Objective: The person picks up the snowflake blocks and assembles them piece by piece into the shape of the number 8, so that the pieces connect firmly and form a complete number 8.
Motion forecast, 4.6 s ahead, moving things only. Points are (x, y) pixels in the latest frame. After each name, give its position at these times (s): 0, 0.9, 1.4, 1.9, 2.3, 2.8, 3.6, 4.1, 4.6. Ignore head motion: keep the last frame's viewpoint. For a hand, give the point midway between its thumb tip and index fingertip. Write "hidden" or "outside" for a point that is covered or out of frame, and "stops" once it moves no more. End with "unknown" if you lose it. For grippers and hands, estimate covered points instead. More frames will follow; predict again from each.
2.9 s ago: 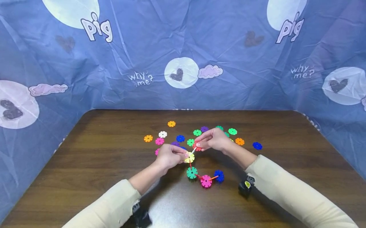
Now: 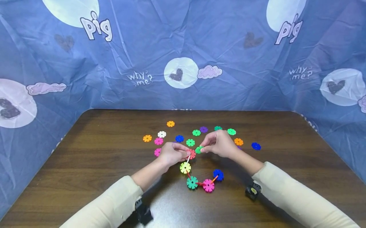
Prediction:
multicolored chain of snowflake blocks: (193, 182) (206, 184) (203, 185) (201, 185) (203, 185) (202, 186) (198, 191) (197, 188) (208, 184)
red snowflake block: (191, 154) (193, 157) (190, 159) stops
yellow snowflake block: hidden (230, 142) (230, 142) (230, 142) (228, 144) (209, 147) (204, 153) (201, 150) (198, 148)
right hand: (199, 148) (195, 149) (198, 145) (225, 138) (223, 142) (206, 143) (200, 148) (197, 146) (196, 144)

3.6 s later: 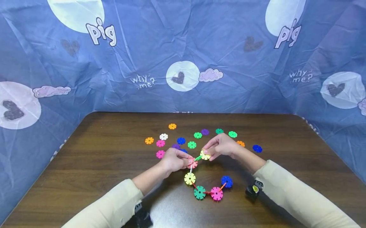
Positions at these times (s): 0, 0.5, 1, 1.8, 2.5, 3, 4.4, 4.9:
multicolored chain of snowflake blocks: (200, 193) (198, 190) (210, 186) (210, 194) stops
red snowflake block: (193, 164) (191, 161) (191, 162) (188, 172) stops
light green snowflake block: (198, 158) (196, 155) (195, 156) (190, 164) stops
yellow snowflake block: (205, 155) (202, 151) (199, 150) (193, 158) (188, 157) stops
purple snowflake block: (239, 152) (239, 152) (239, 152) (239, 152) (239, 152) (237, 152) (195, 154) (194, 153)
left hand: (191, 159) (190, 156) (188, 157) (191, 155) (186, 155) stops
right hand: (201, 150) (198, 148) (198, 146) (194, 152) (226, 144) (232, 152) (194, 152) (192, 151)

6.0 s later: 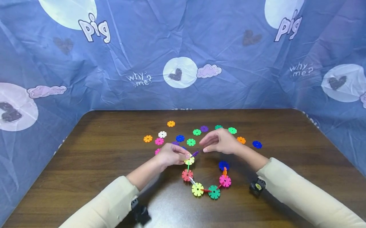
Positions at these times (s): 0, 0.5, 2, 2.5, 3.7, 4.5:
multicolored chain of snowflake blocks: (214, 192) (216, 189) (215, 192) (216, 193) (227, 185) (230, 186)
red snowflake block: (188, 175) (189, 176) (188, 177) (189, 177) (198, 183) (200, 188)
light green snowflake block: (189, 168) (189, 167) (189, 169) (190, 169) (194, 176) (196, 181)
yellow snowflake block: (189, 160) (189, 160) (190, 161) (191, 161) (191, 168) (192, 172)
purple snowflake block: (195, 154) (194, 154) (195, 155) (196, 155) (193, 161) (194, 165)
blue snowflake block: (257, 144) hidden (207, 148) (202, 151) (197, 155) (196, 159)
right hand: (200, 146) (235, 140) (205, 144) (199, 146) (197, 149) (225, 132)

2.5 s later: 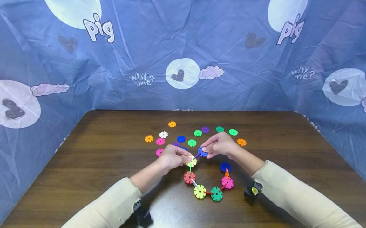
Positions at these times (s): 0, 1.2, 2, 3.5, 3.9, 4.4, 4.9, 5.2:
multicolored chain of snowflake blocks: (216, 194) (228, 186) (230, 187) (231, 188) (231, 187) (225, 194) (232, 185) (232, 183)
red snowflake block: (189, 178) (198, 184) (200, 189) (202, 189) (201, 190) (195, 191) (205, 190) (204, 189)
light green snowflake block: (191, 170) (195, 177) (197, 181) (198, 181) (197, 182) (192, 182) (200, 182) (199, 182)
yellow snowflake block: (192, 161) (191, 169) (193, 173) (194, 173) (193, 174) (189, 174) (195, 174) (195, 175)
purple snowflake block: (197, 156) (194, 161) (195, 166) (196, 166) (195, 167) (192, 167) (196, 167) (195, 168)
blue snowflake block: (203, 151) (198, 156) (197, 160) stops
light green snowflake block: (233, 132) (233, 132) (231, 132) (212, 148) (206, 154) (202, 157) stops
right hand: (200, 147) (198, 150) (226, 133) (210, 144) (204, 151) (202, 155) (201, 151) (210, 143)

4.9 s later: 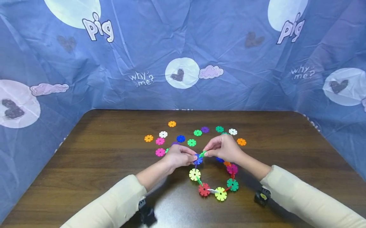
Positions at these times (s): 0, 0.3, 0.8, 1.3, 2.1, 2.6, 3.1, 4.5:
multicolored chain of snowflake blocks: (232, 185) (232, 183) (231, 184) (231, 184) (230, 185) (230, 187) (235, 175) (230, 176)
red snowflake block: (204, 189) (204, 189) (203, 190) (203, 191) (201, 191) (201, 192) (211, 189) (211, 193)
yellow snowflake block: (195, 174) (194, 175) (193, 176) (193, 176) (191, 176) (191, 176) (198, 178) (196, 184)
purple snowflake block: (196, 167) (195, 168) (194, 169) (194, 168) (192, 169) (193, 169) (197, 170) (194, 177)
blue snowflake block: (198, 160) (197, 161) (196, 162) (196, 161) (195, 161) (195, 161) (196, 162) (191, 169)
light green snowflake block: (202, 155) (202, 154) (201, 155) (201, 155) (200, 156) (200, 157) (200, 156) (194, 161)
orange snowflake block: (241, 142) (241, 141) (241, 140) (230, 138) (207, 151) (205, 152) (204, 150) (199, 156)
right hand: (201, 151) (209, 143) (237, 141) (225, 139) (205, 149) (204, 150) (202, 147) (222, 134)

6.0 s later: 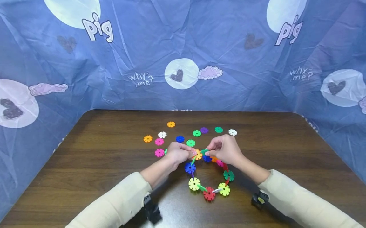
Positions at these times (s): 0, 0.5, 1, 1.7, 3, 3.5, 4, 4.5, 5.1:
multicolored chain of snowflake blocks: (229, 175) (227, 175) (227, 175) (228, 178) (225, 177) (224, 178) (222, 178) (222, 174) (222, 179)
red snowflake block: (209, 194) (207, 193) (208, 193) (208, 194) (205, 194) (203, 193) (198, 193) (199, 192) (196, 194)
light green snowflake block: (202, 188) (200, 188) (200, 188) (200, 188) (198, 187) (196, 188) (191, 187) stops
yellow snowflake block: (194, 184) (192, 184) (193, 184) (193, 183) (190, 183) (189, 183) (184, 182) stops
purple snowflake block: (193, 175) (190, 176) (191, 176) (191, 175) (189, 175) (187, 174) (183, 173) stops
blue snowflake block: (190, 168) (188, 168) (188, 168) (189, 167) (186, 167) (185, 167) (181, 165) stops
light green snowflake block: (193, 160) (191, 161) (192, 161) (192, 160) (190, 160) (189, 159) (185, 158) stops
orange snowflake block: (197, 155) (195, 155) (196, 155) (197, 154) (195, 154) (193, 154) (190, 152) (190, 152) (193, 155)
dark green snowflake block: (204, 151) (203, 153) (203, 152) (204, 152) (200, 150) (200, 151) (197, 150) (197, 150) (199, 153)
left hand: (194, 151) (192, 151) (192, 151) (193, 151) (191, 151) stops

